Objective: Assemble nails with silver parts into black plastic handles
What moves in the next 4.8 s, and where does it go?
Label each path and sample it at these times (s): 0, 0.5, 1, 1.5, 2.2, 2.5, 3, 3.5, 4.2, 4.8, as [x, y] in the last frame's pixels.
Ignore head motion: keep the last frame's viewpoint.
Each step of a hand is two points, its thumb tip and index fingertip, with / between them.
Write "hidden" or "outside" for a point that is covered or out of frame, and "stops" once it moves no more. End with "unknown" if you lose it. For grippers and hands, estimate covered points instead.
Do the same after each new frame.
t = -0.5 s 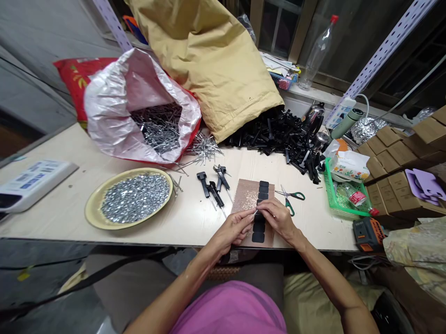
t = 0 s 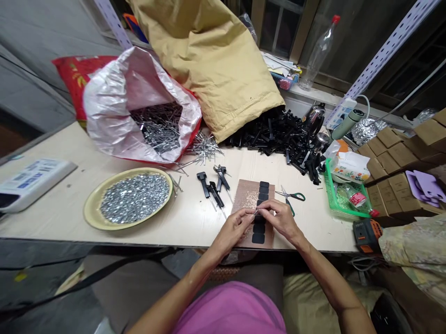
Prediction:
right hand: [260, 208]/[255, 211] [260, 209]/[256, 210] [263, 210]/[259, 210] [264, 208]/[258, 211] [265, 210]/[259, 211] [267, 211]/[260, 211] [269, 211]/[262, 212] [269, 212]/[263, 213] [269, 216]/[264, 216] [267, 212]/[258, 213]

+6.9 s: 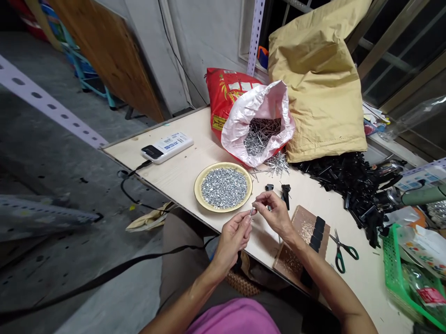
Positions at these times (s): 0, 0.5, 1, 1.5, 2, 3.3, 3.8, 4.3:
black plastic handle with nail: [240, 243] [251, 237] [253, 237] [261, 244] [268, 247] [279, 253] [274, 285] [282, 253]
left hand: [254, 216]/[257, 212] [266, 223]/[266, 214] [270, 227]/[270, 218] [280, 234]/[279, 229] [286, 238]/[286, 236] [296, 247]/[295, 243] [304, 253]/[297, 258] [299, 247]/[295, 245]
right hand: [254, 203]/[255, 201] [271, 217]/[266, 218] [274, 226]/[265, 224] [283, 228]/[274, 226] [288, 231]/[283, 233] [301, 236]/[296, 243] [307, 244]/[296, 246] [303, 238]/[294, 240]

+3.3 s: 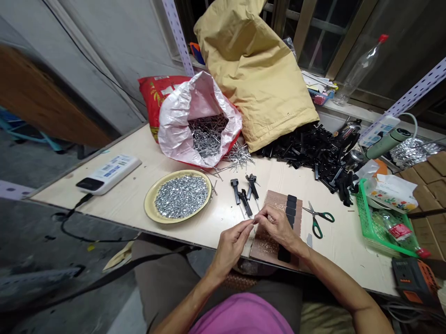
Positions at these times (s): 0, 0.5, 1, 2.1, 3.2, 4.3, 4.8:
black plastic handle with nail: [240, 238] [232, 268] [242, 236] [244, 236] [248, 237] [250, 234] [230, 248]
left hand: [255, 227]/[258, 224] [257, 229]/[260, 236] [255, 225]/[259, 226] [257, 224]/[263, 221] [260, 230]/[268, 228] [264, 225]/[269, 227] [266, 229]/[272, 228]
right hand: [255, 215]/[256, 223] [258, 220]/[254, 226] [257, 216]/[253, 220] [262, 215]/[257, 220] [265, 226]/[263, 227] [268, 219]/[265, 219] [272, 215]/[274, 233]

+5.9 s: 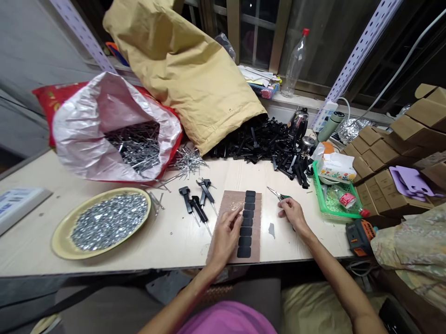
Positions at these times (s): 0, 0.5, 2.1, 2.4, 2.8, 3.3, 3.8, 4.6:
black plastic handle with nail: [284, 210] [263, 209] [214, 317] hidden hidden hidden hidden hidden
black plastic handle with nail: [186, 199] [186, 199] [186, 199] [186, 199] [186, 199] [183, 191] [156, 251] [139, 292]
left hand: [241, 216]/[244, 207] [232, 221]/[236, 210] [133, 229]/[134, 216] [104, 245]/[109, 230] [148, 233]/[157, 223] [152, 232]/[163, 221] [141, 240]/[153, 224] [141, 245]/[160, 237]
right hand: [279, 204]/[278, 208] [260, 213]/[259, 220] [191, 302]/[200, 304] [194, 255]/[192, 268] [179, 227]/[181, 231] [196, 188]/[197, 192] [166, 224]/[167, 227] [175, 227]/[174, 232]

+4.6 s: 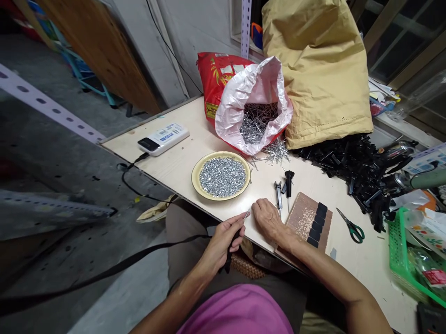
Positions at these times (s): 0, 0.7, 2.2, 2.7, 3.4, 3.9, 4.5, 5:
black plastic handle with nail: [231, 252] [242, 249] [244, 258] [242, 265] [246, 262] [258, 246] [264, 261] [270, 248]
left hand: [249, 219]/[250, 214] [264, 220]/[265, 213] [275, 232]/[277, 228] [275, 239]/[282, 241] [278, 233]/[281, 234] [276, 230]/[278, 229] [289, 235]/[284, 242] [290, 236]/[289, 241]
right hand: [256, 209]/[253, 213] [266, 206]/[269, 207] [279, 225]/[272, 227] [284, 232]/[275, 232] [284, 225]/[279, 228] [282, 219]/[281, 227] [294, 225]/[281, 226] [293, 229]/[286, 234]

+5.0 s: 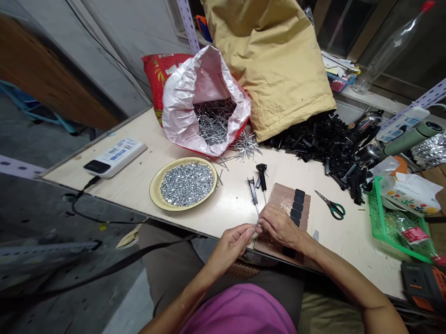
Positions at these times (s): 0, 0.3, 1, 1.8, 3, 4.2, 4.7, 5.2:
black plastic handle with nail: [240, 245] [241, 244] [281, 242] [331, 238] [329, 245] hidden hidden hidden
black plastic handle with nail: [253, 190] [253, 190] [253, 190] [253, 190] [253, 190] [253, 190] [249, 189] [212, 237]
left hand: [257, 228]/[263, 233] [258, 233]/[263, 234] [296, 215]/[296, 217] [279, 222]/[283, 204] [273, 223]/[280, 204] [236, 211]/[239, 198] [258, 211]/[269, 205] [197, 231]/[216, 220]
right hand: [259, 220]/[257, 226] [259, 219]/[265, 234] [286, 228]/[277, 212] [311, 232]/[306, 231] [309, 240]/[303, 237] [249, 284]/[246, 289] [266, 208]/[267, 214] [201, 208]/[197, 210]

